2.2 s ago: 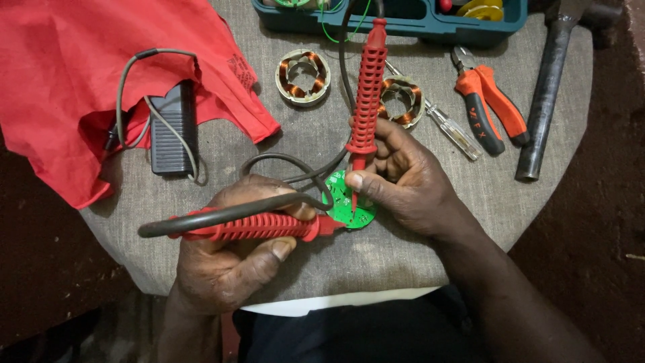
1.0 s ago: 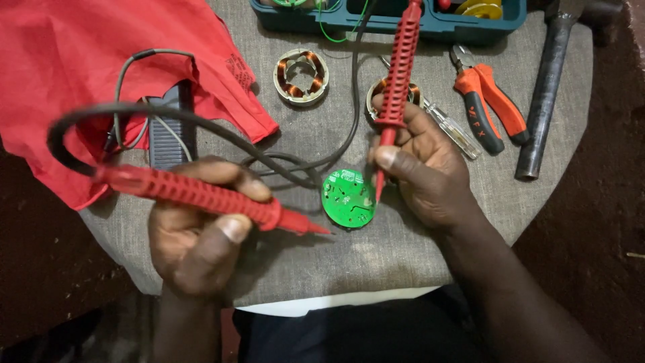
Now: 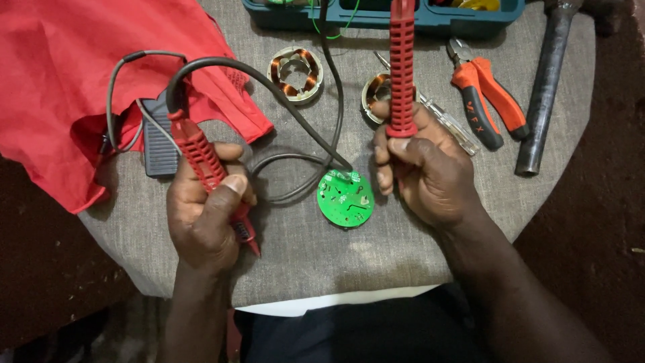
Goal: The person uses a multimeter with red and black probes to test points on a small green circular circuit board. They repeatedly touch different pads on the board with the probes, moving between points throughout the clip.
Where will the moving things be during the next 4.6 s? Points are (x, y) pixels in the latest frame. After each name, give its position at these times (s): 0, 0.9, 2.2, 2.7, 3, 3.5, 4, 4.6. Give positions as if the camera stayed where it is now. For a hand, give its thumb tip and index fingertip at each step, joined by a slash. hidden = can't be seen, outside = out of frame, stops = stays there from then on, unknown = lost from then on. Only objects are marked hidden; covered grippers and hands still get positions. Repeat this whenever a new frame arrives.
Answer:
round green circuit board: (346, 198) (348, 198) (332, 178) (331, 179) (331, 183) (314, 205) (318, 232) (320, 226)
red test probe with indicator scale: (213, 179) (210, 179) (204, 192) (202, 193) (199, 192) (203, 199) (260, 199) (295, 201)
slim red ribbed test probe: (402, 81) (374, 152) (380, 122) (379, 122) (379, 127) (370, 153) (367, 166) (386, 153)
left hand: (236, 179)/(237, 153) (233, 177)/(233, 156) (225, 184)/(225, 160) (224, 185)/(225, 161) (218, 184)/(222, 160) (231, 192)/(233, 173) (293, 223)/(294, 204) (307, 258)/(292, 227)
right hand: (393, 145)/(373, 110) (371, 214)/(358, 171) (357, 161)/(363, 160) (359, 159)/(364, 159) (359, 177)/(366, 170) (338, 201)/(353, 188) (336, 219)/(349, 205) (362, 208)/(369, 198)

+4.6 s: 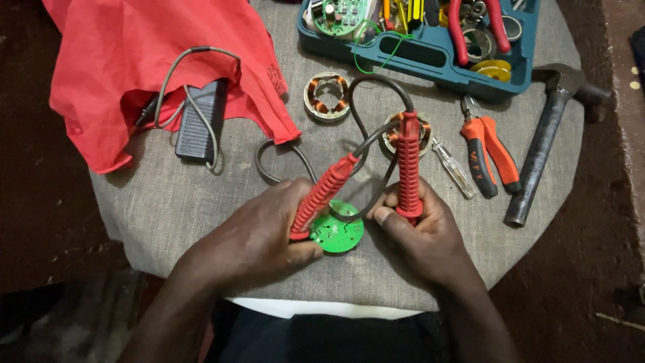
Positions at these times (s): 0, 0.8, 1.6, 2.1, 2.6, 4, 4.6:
round green circuit board: (337, 227) (340, 212) (346, 217) (348, 217) (347, 216) (351, 220) (351, 223)
red test probe with indicator scale: (319, 199) (286, 169) (294, 171) (296, 172) (296, 172) (299, 174) (301, 180)
slim red ribbed test probe: (409, 173) (416, 161) (407, 178) (438, 173) (464, 168) (457, 170) (449, 170)
left hand: (320, 254)/(312, 222) (316, 215)/(304, 192) (322, 220)/(309, 199) (324, 223)/(310, 202) (325, 221)/(313, 201) (329, 224)/(316, 205) (330, 228)/(316, 210)
right hand: (377, 219)/(387, 210) (374, 220)/(389, 203) (372, 228)/(388, 215) (409, 205)/(397, 207) (419, 192)/(411, 171) (408, 196)/(405, 174) (399, 201)/(399, 178)

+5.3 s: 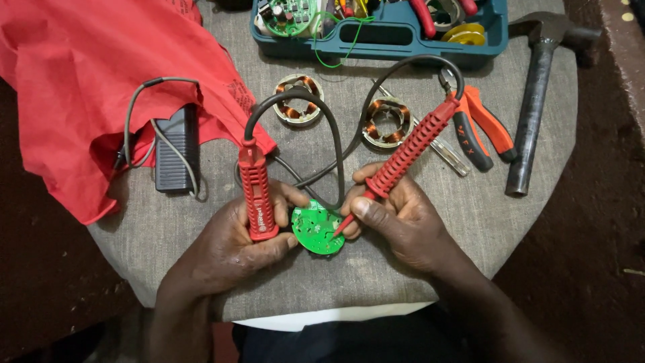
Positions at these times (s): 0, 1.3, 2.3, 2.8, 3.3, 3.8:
red test probe with indicator scale: (257, 200) (243, 191) (247, 216) (232, 208) (207, 193) (217, 195)
slim red ribbed test probe: (403, 159) (396, 167) (393, 168) (392, 167) (391, 167) (395, 163)
left hand: (296, 240)/(279, 227) (288, 232)/(268, 233) (288, 268)/(301, 232) (286, 240)/(287, 206) (261, 226)/(256, 194) (270, 227)/(259, 190)
right hand: (357, 206)/(354, 180) (348, 221)/(344, 191) (349, 221)/(343, 194) (349, 221)/(343, 192) stops

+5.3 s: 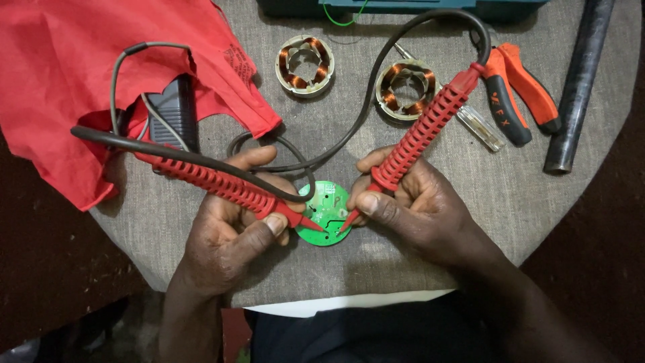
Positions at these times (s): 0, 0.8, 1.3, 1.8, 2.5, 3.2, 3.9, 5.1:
red test probe with indicator scale: (230, 188) (231, 188) (231, 188) (230, 188) (231, 188) (231, 188) (199, 183) (177, 175)
slim red ribbed test probe: (415, 141) (412, 144) (412, 144) (411, 146) (411, 146) (416, 140) (418, 131) (335, 191)
left hand: (280, 221)/(272, 154) (284, 221)/(275, 157) (283, 220)/(275, 158) (284, 222)/(276, 158) (284, 222)/(277, 157) (284, 221)/(277, 157) (246, 209)/(239, 149) (225, 207)/(222, 148)
right hand: (365, 203)/(359, 170) (358, 210)/(355, 174) (357, 211)/(353, 174) (357, 211)/(352, 176) (358, 212)/(354, 175) (366, 205)/(358, 172) (382, 202)/(370, 177) (338, 254)/(344, 212)

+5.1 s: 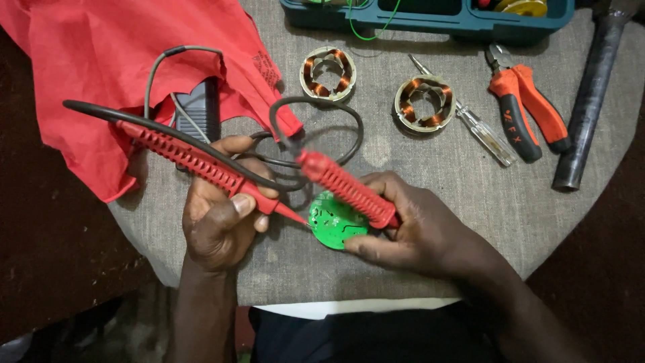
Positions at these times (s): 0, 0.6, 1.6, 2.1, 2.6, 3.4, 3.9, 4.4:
round green circuit board: (339, 220) (341, 230) (341, 230) (341, 230) (341, 230) (348, 235) (349, 196) (349, 198)
red test probe with indicator scale: (207, 167) (203, 166) (219, 168) (220, 168) (222, 167) (198, 159) (195, 161) (189, 166)
slim red ribbed test probe: (351, 193) (406, 146) (426, 159) (425, 160) (425, 162) (368, 218) (404, 151) (403, 146)
left hand: (249, 200)/(249, 145) (247, 196)/(244, 140) (262, 203)/(263, 154) (264, 202)/(265, 156) (264, 203)/(267, 157) (247, 184)/(241, 143) (245, 182)/(239, 145) (241, 189)/(238, 150)
right hand: (352, 253)/(358, 213) (403, 197)/(392, 195) (388, 188)/(367, 169) (385, 192)/(364, 170) (384, 193)/(366, 170) (347, 280)/(352, 222) (374, 189)/(376, 188) (372, 167)/(384, 181)

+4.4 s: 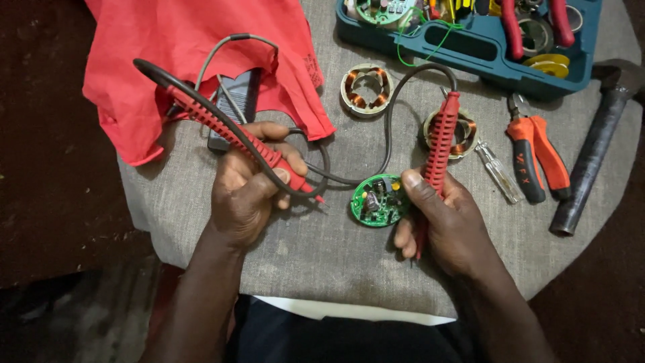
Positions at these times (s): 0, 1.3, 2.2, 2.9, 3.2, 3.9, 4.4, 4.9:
round green circuit board: (380, 200) (371, 218) (362, 242) (360, 262) (357, 259) (356, 259) (354, 254) (354, 254)
slim red ribbed test probe: (437, 161) (407, 164) (434, 210) (419, 193) (415, 188) (414, 186) (423, 182) (440, 179)
right hand: (405, 175)/(411, 191) (376, 186)/(397, 200) (392, 246)/(393, 236) (386, 235)/(386, 223) (383, 230)/(385, 218) (384, 227)/(384, 214) (406, 216)/(391, 213) (414, 214)/(402, 214)

